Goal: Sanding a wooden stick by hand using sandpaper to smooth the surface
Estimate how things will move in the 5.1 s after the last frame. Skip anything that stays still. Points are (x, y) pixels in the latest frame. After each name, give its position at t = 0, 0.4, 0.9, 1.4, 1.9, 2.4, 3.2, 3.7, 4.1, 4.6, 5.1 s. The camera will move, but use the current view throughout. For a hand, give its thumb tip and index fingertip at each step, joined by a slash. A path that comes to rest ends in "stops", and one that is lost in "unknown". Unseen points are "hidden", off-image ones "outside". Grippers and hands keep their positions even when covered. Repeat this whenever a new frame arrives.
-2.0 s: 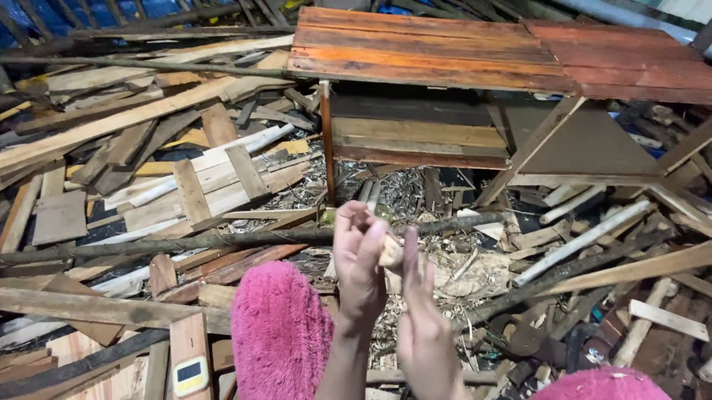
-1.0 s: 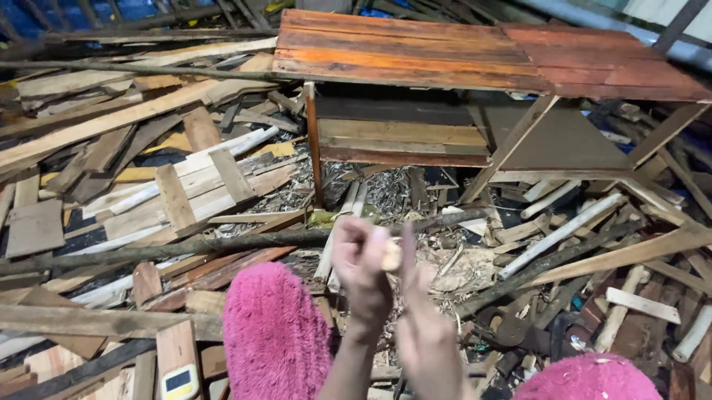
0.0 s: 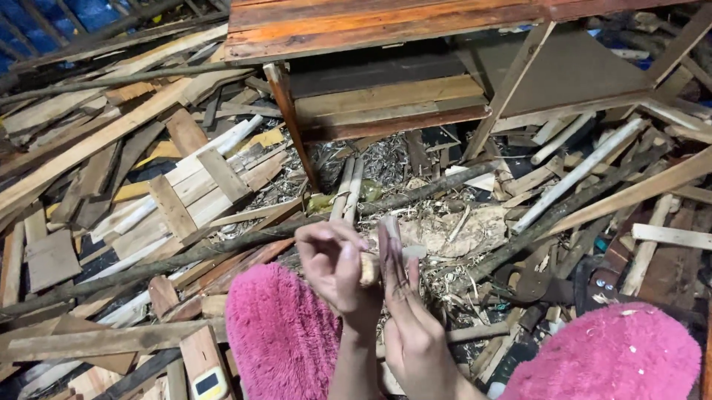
pale peeled wooden stick: (372, 267) (371, 264) (382, 277) (372, 277) (379, 276) (367, 264) (361, 259) (357, 250) (363, 258) stops
reddish-brown sandpaper: (388, 247) (384, 253) (393, 250) (383, 254) (387, 248) (380, 256) (379, 268) (373, 254) (376, 244) (373, 245) (403, 262)
left hand: (349, 247)/(329, 233) (339, 251)/(315, 255) (362, 254)/(337, 258) (356, 256)/(332, 261) (364, 265)/(352, 251) (351, 257)/(337, 255) (317, 238)/(327, 244) (328, 238)/(321, 247) (345, 243)/(338, 254) stops
right hand: (396, 322)/(388, 266) (396, 316)/(386, 265) (405, 309)/(394, 248) (402, 318)/(394, 257) (407, 304)/(393, 248) (399, 313)/(384, 256) (389, 320)/(384, 255) (372, 321)/(366, 262) (383, 273)/(373, 235) (385, 287)/(374, 253) (422, 297)/(408, 303)

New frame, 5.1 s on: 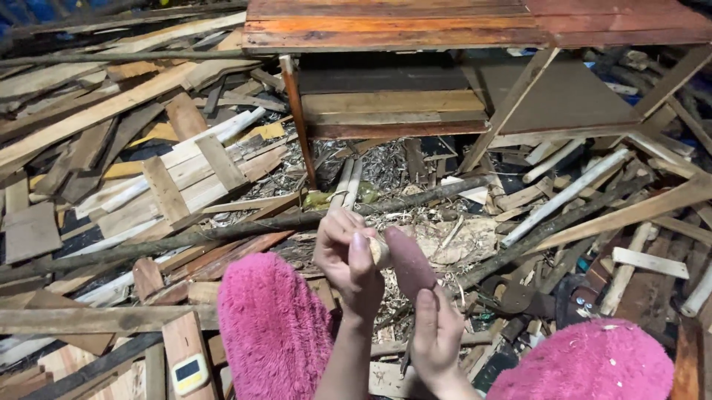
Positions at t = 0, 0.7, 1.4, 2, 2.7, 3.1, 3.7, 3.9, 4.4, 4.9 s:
pale peeled wooden stick: (378, 251) (375, 253) (374, 249) (391, 257) (395, 264) (407, 262) (403, 256) (395, 262) (385, 253) (409, 265)
reddish-brown sandpaper: (409, 262) (402, 261) (391, 270) (407, 243) (404, 252) (438, 247) (444, 240) (394, 234) (403, 256) (409, 239)
left hand: (364, 238)/(355, 248) (368, 242)/(356, 252) (359, 233)/(349, 243) (377, 243)/(366, 254) (385, 250)/(380, 259) (393, 246)/(379, 255) (382, 241)/(364, 240) (379, 246)/(360, 245) (371, 240)/(351, 236) (396, 250)/(375, 247)
right hand: (427, 298)/(412, 303) (417, 290)/(402, 288) (397, 297)/(391, 269) (415, 269)/(414, 239) (414, 289)/(407, 249) (441, 275)/(440, 255) (440, 281)/(441, 235) (411, 290)/(406, 253) (412, 306)/(401, 265) (432, 305)/(413, 255)

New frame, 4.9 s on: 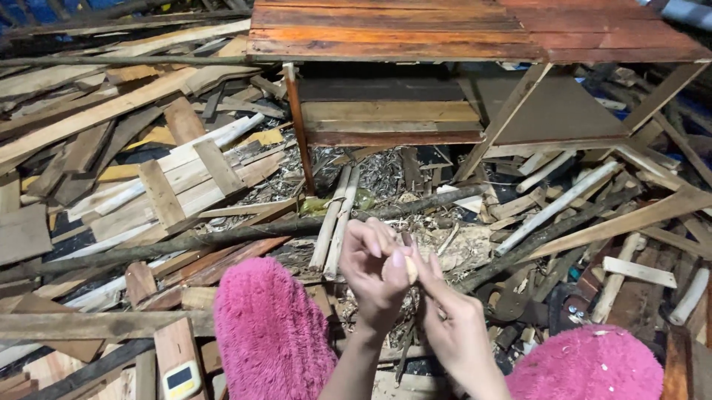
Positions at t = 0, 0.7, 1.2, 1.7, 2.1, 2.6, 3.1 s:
pale peeled wooden stick: (409, 270) (380, 256) (397, 263) (402, 267) (397, 263) (385, 296) (393, 275)
reddish-brown sandpaper: (408, 244) (453, 256) (400, 243) (405, 248) (471, 227) (453, 264) (417, 296)
left hand: (397, 255)/(376, 252) (350, 234)/(334, 235) (383, 248)/(364, 242) (390, 251)/(371, 242) (383, 251)/(365, 241) (296, 196)/(345, 223) (355, 197)/(344, 205)
right hand: (431, 310)/(413, 260) (458, 296)/(462, 263) (418, 279)/(412, 253) (415, 276)/(413, 259) (503, 235)/(510, 226) (469, 254)/(470, 240) (425, 296)/(417, 288)

